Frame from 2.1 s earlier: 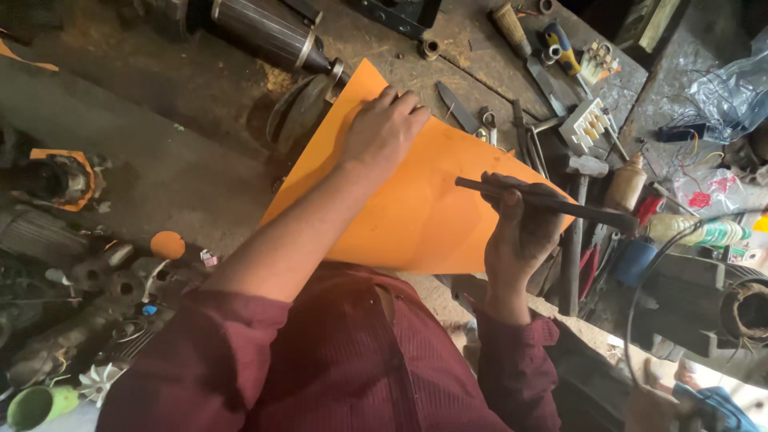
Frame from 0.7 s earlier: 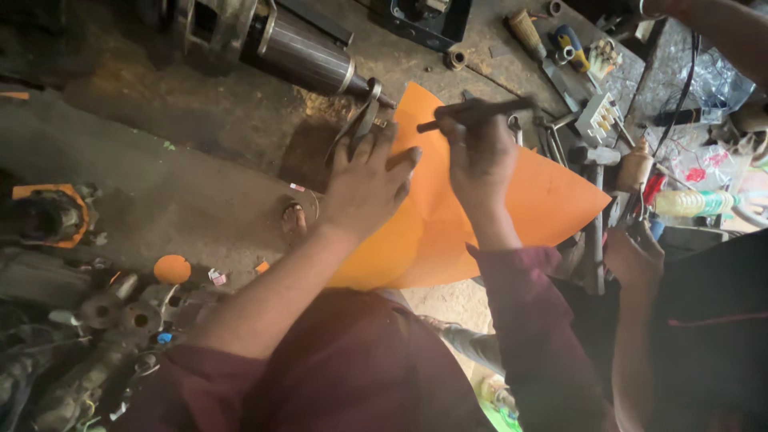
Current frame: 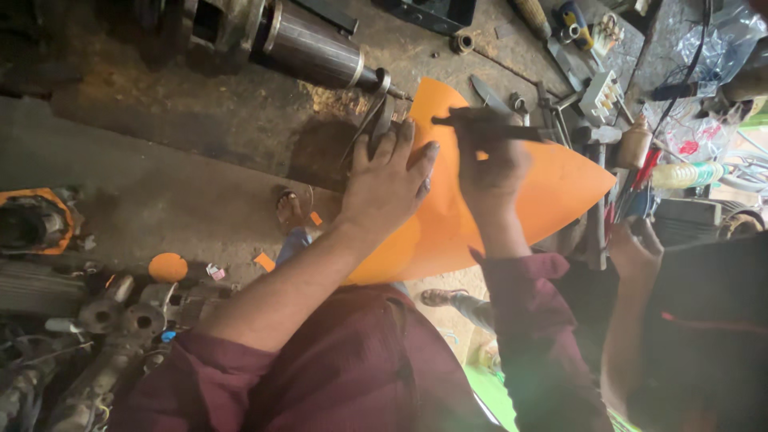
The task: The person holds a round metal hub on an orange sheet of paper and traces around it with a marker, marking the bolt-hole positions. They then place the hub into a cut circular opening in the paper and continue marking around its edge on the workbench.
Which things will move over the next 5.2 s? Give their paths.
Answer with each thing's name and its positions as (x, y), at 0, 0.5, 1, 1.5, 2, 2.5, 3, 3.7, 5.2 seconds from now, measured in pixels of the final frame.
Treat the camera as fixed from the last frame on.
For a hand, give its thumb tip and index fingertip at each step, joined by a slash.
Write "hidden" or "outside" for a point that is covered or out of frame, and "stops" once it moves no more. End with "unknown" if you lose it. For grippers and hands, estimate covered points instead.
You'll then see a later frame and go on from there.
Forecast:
orange paper sheet: (449, 198) (453, 196) (458, 199) (459, 202) (461, 195) (470, 206) (457, 219) (447, 215) (454, 205)
dark metal rod tool: (490, 127) (510, 92) (486, 66) (519, 106) (575, 246) (586, 267) (509, 192) (455, 147) (530, 190)
left hand: (424, 181)/(430, 145) (424, 181)/(430, 147) (425, 178)/(430, 146) (424, 178)/(429, 147) (423, 131)/(423, 130) (412, 165)/(418, 137) (406, 214)/(392, 182) (405, 222)/(386, 187) (405, 218)/(388, 191)
right hand: (461, 122)/(465, 118) (480, 104)/(490, 95) (456, 81)/(465, 77) (480, 115)/(490, 115) (541, 236)/(553, 230) (552, 255)/(564, 248) (481, 198)/(488, 193) (428, 170)/(436, 158) (495, 188)/(508, 177)

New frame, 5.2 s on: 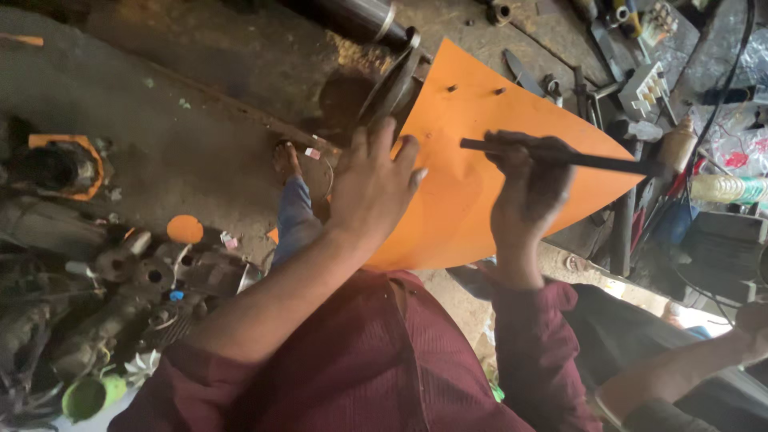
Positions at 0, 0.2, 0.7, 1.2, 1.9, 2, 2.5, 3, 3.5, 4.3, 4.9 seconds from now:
orange paper sheet: (470, 166) (478, 172) (483, 177) (487, 178) (474, 173) (470, 170) (475, 176) (479, 177) (482, 175) (486, 177) (500, 181)
dark metal rod tool: (554, 156) (579, 191) (574, 252) (550, 220) (494, 180) (508, 182) (542, 160) (545, 213) (590, 244) (578, 262) (605, 238)
left hand: (418, 175)/(404, 143) (430, 136)/(434, 133) (423, 141)/(423, 136) (430, 208)/(434, 175) (433, 219)/(440, 199) (428, 221)/(439, 200) (431, 220)/(439, 198) (432, 218)/(438, 198) (446, 180)/(452, 176) (445, 199)/(449, 190) (479, 204)/(505, 179)
right hand: (517, 150)/(532, 140) (540, 184)/(558, 173) (542, 242)/(553, 235) (515, 219)/(522, 210) (471, 191)/(475, 186) (477, 189)/(477, 194) (507, 165)/(516, 161) (510, 193)/(528, 190) (552, 227)/(577, 221) (543, 248)/(559, 243) (568, 220)/(582, 216)

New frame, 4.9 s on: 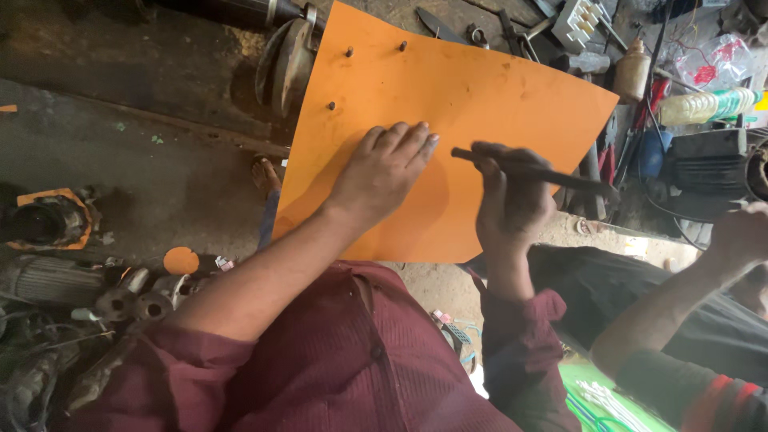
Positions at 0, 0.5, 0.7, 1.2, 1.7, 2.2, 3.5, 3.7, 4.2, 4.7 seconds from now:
dark metal rod tool: (534, 172) (498, 138) (478, 129) (482, 112) (522, 114) (515, 90) (547, 176) (557, 176) (560, 88) (506, 52)
left hand: (410, 167)/(430, 135) (399, 175)/(399, 149) (399, 174)/(397, 154) (391, 177)/(399, 150) (394, 177)/(400, 149) (395, 179)/(403, 150) (422, 155)/(420, 150) (420, 149)/(426, 140) (409, 125)/(430, 96) (399, 158)/(416, 128)
right hand: (493, 161)/(506, 153) (456, 132)/(464, 124) (445, 137)/(448, 133) (448, 128)/(450, 123) (477, 118)/(483, 109) (470, 103)/(476, 99) (506, 169)/(520, 163) (512, 166)/(527, 160) (505, 93)/(514, 84) (472, 70)/(482, 63)

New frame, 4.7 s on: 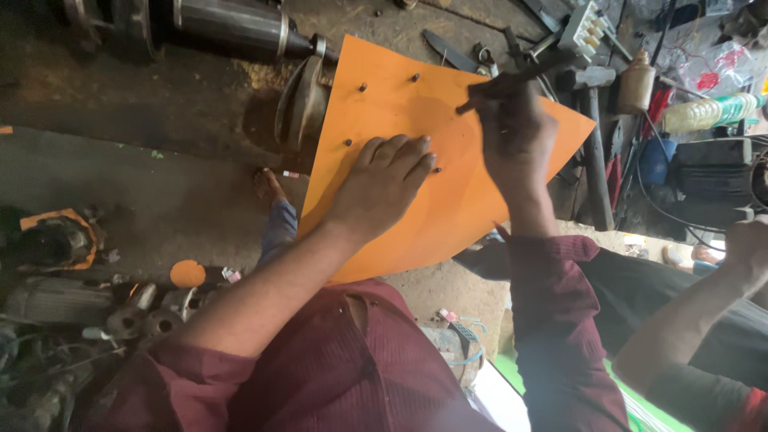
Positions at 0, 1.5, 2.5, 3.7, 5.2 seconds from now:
orange paper sheet: (430, 158) (428, 161) (433, 182) (419, 181) (417, 177)
dark metal rod tool: (516, 82) (470, 84) (544, 262) (525, 256) (498, 285)
left hand: (411, 184)/(427, 154) (415, 179)/(422, 159) (429, 150)/(437, 142) (384, 181)/(387, 171) (372, 77)/(372, 71)
right hand: (483, 99)/(492, 92) (455, 103)/(462, 96) (511, 259)/(517, 251) (495, 260)/(496, 253) (463, 281)/(467, 273)

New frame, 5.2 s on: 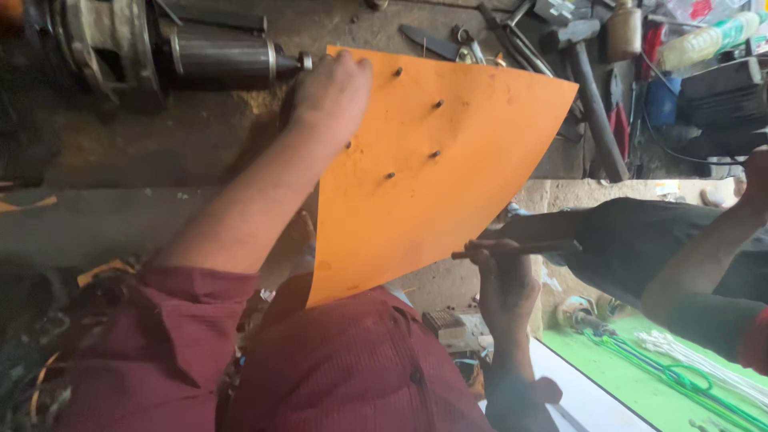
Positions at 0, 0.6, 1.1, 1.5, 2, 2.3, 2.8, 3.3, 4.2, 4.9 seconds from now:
orange paper sheet: (420, 162) (422, 167) (417, 164) (422, 154) stops
dark metal rod tool: (516, 250) (502, 280) (514, 213) (432, 120) (442, 109) (445, 107) (461, 104) (483, 92) (465, 91) (473, 94)
left hand: (359, 77)/(359, 71) (452, 106)/(449, 86) (381, 202)/(391, 180) (393, 211)/(399, 175) (385, 209)/(398, 173) stops
right hand: (481, 252)/(485, 244) (466, 275)/(477, 269) (481, 216)/(490, 210) (423, 136)/(435, 122) (438, 132)/(439, 119) (433, 130)/(436, 125) (441, 125)/(449, 116) (441, 124)/(448, 115) (433, 119)/(446, 106) (446, 109)/(460, 101)

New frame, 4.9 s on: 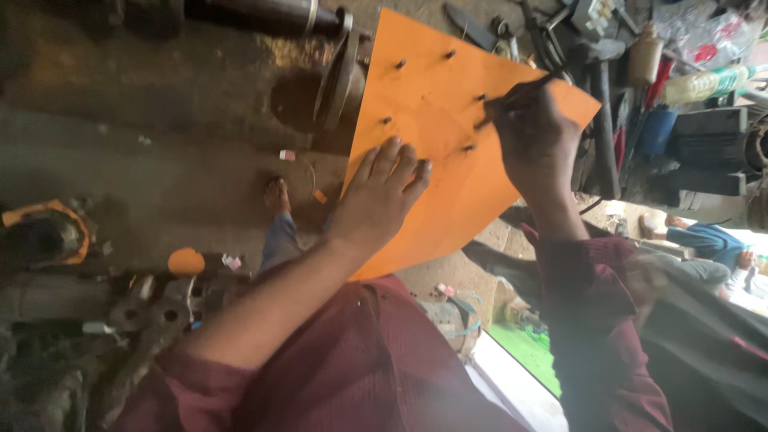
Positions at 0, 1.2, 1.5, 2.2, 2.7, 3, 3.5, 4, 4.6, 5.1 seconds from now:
dark metal rod tool: (518, 97) (545, 82) (546, 96) (525, 89) (534, 81) (515, 73) (501, 66) (502, 70) stops
left hand: (403, 194)/(421, 162) (406, 192)/(421, 162) (405, 191)/(422, 161) (406, 189)/(422, 160) (404, 190)/(420, 160) (404, 190)/(420, 159) (426, 131)/(422, 101) (413, 71)/(411, 57) (406, 75)/(401, 52) (411, 75)/(406, 50)
right hand: (487, 106)/(504, 101) (512, 84)/(520, 80) (521, 88)/(537, 75) (503, 86)/(504, 90) (512, 74)/(520, 77) (500, 67)/(504, 67) (492, 61)/(497, 61) (489, 69)/(489, 71) (491, 69)/(497, 64) (497, 71)/(492, 70)

